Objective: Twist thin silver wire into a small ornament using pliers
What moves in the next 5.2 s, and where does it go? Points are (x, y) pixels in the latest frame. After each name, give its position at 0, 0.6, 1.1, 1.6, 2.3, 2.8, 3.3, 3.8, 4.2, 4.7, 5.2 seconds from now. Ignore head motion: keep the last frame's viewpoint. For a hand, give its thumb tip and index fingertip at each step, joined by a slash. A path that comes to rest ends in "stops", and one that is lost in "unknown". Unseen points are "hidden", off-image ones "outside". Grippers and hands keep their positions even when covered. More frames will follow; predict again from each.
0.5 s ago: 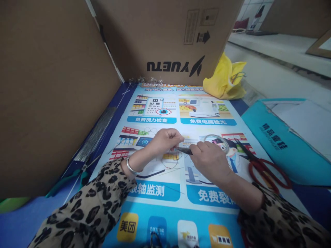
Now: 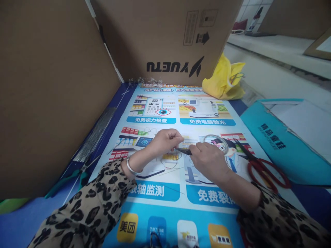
yellow-handled needle-nose pliers: (188, 152) (188, 153) (196, 147) (193, 152) (192, 151) (194, 154) (196, 150) (197, 151) (193, 152) stops
left hand: (183, 139)/(180, 143) (184, 139)/(183, 143) (182, 137)/(179, 141) (184, 143)/(181, 146) (185, 140)/(183, 144) (185, 143)/(185, 148) (186, 143)/(185, 143) (183, 141)/(183, 143) (184, 146)/(183, 148) (167, 155)/(166, 154) (168, 153)/(169, 150)
right hand: (193, 151)/(193, 152) (184, 157)/(191, 162) (204, 144)/(202, 143) (200, 147)/(197, 146) (199, 150)/(198, 151) (194, 157)/(199, 158) (194, 153)/(200, 156) (194, 156)/(202, 161) (190, 157)/(197, 161) (188, 156)/(193, 158) (189, 155)/(194, 160)

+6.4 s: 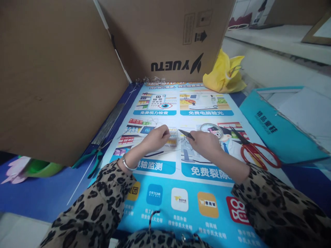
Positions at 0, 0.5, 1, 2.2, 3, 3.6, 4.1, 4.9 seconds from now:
thin silver wire loop: (172, 139) (173, 139) (167, 135) (164, 136) (173, 143) stops
left hand: (168, 135)/(168, 137) (170, 137)/(169, 138) (164, 131)/(162, 132) (161, 125)/(159, 127) (169, 136)/(167, 138) (171, 135)/(170, 141) (168, 133)/(166, 139) (172, 138)/(171, 144)
right hand: (188, 138)/(192, 139) (188, 135)/(193, 138) (187, 136)/(192, 141) (185, 143)/(189, 142) (179, 139)/(181, 141) (177, 143)/(180, 147) (176, 145)/(178, 145) (180, 142)/(182, 148)

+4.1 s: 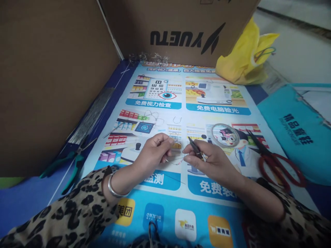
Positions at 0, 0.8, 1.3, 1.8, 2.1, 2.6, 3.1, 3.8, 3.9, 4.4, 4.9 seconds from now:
yellow-handled needle-nose pliers: (195, 148) (199, 146) (195, 158) (196, 156) (199, 151) (190, 166) stops
thin silver wire loop: (177, 155) (179, 155) (176, 161) (179, 162) (180, 160) (177, 157) stops
left hand: (174, 139)/(170, 146) (180, 147)/(177, 154) (179, 148)/(177, 154) (182, 151)/(183, 156) (179, 150)/(179, 154) (175, 150)/(179, 148) (176, 150)/(179, 148) (176, 150)/(179, 149) (176, 151)/(179, 149) (176, 151)/(177, 155) (177, 150)/(178, 153)
right hand: (185, 157)/(186, 155) (190, 154)/(191, 159) (190, 165)/(205, 170) (191, 164)/(201, 171) (194, 157)/(205, 165) (189, 165)/(185, 190) (189, 163)/(185, 186) (189, 163)/(187, 187) (189, 164)/(187, 188) (189, 166)/(187, 188) (187, 166)/(185, 187)

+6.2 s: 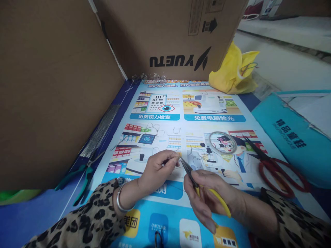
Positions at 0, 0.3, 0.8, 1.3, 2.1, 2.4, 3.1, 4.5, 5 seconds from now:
right hand: (190, 172)/(189, 195) (190, 172)/(190, 197) (191, 173)/(202, 209) (190, 174)/(193, 198) (185, 183)/(181, 196) (188, 187)/(184, 203) (189, 184)/(193, 211) (190, 181)/(199, 206) (189, 175)/(200, 185)

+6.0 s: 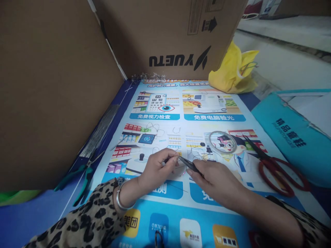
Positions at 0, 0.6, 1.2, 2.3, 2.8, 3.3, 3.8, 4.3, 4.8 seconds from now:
left hand: (177, 158)/(179, 159) (176, 159)/(178, 162) (180, 162)/(179, 162) (177, 158)/(180, 161) (177, 159)/(180, 162) (178, 160)/(178, 163) (176, 153)/(175, 165) stops
right hand: (189, 169)/(197, 176) (190, 169)/(198, 175) (193, 169)/(198, 172) (192, 169)/(200, 175) (190, 170)/(199, 175) (191, 171)/(199, 175) (192, 168)/(194, 170) (194, 165)/(194, 166) (194, 166)/(196, 168)

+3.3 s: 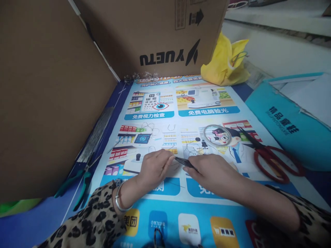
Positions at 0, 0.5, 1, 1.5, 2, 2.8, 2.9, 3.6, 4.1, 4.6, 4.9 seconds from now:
yellow-handled needle-nose pliers: (187, 163) (184, 160) (185, 159) (185, 160) (182, 170) (185, 161) (185, 161) (185, 159) stops
left hand: (172, 157)/(174, 160) (170, 150)/(170, 162) (170, 148)/(171, 160) (170, 150)/(170, 161) (166, 145)/(167, 155) (169, 151)/(171, 161) stops
right hand: (186, 166)/(195, 170) (188, 163)/(191, 165) (190, 161)/(190, 161) (190, 162)/(192, 163) (189, 161)/(186, 159) (189, 164)/(191, 166) (188, 163)/(191, 165) (190, 160)/(192, 162) (188, 162)/(190, 163) stops

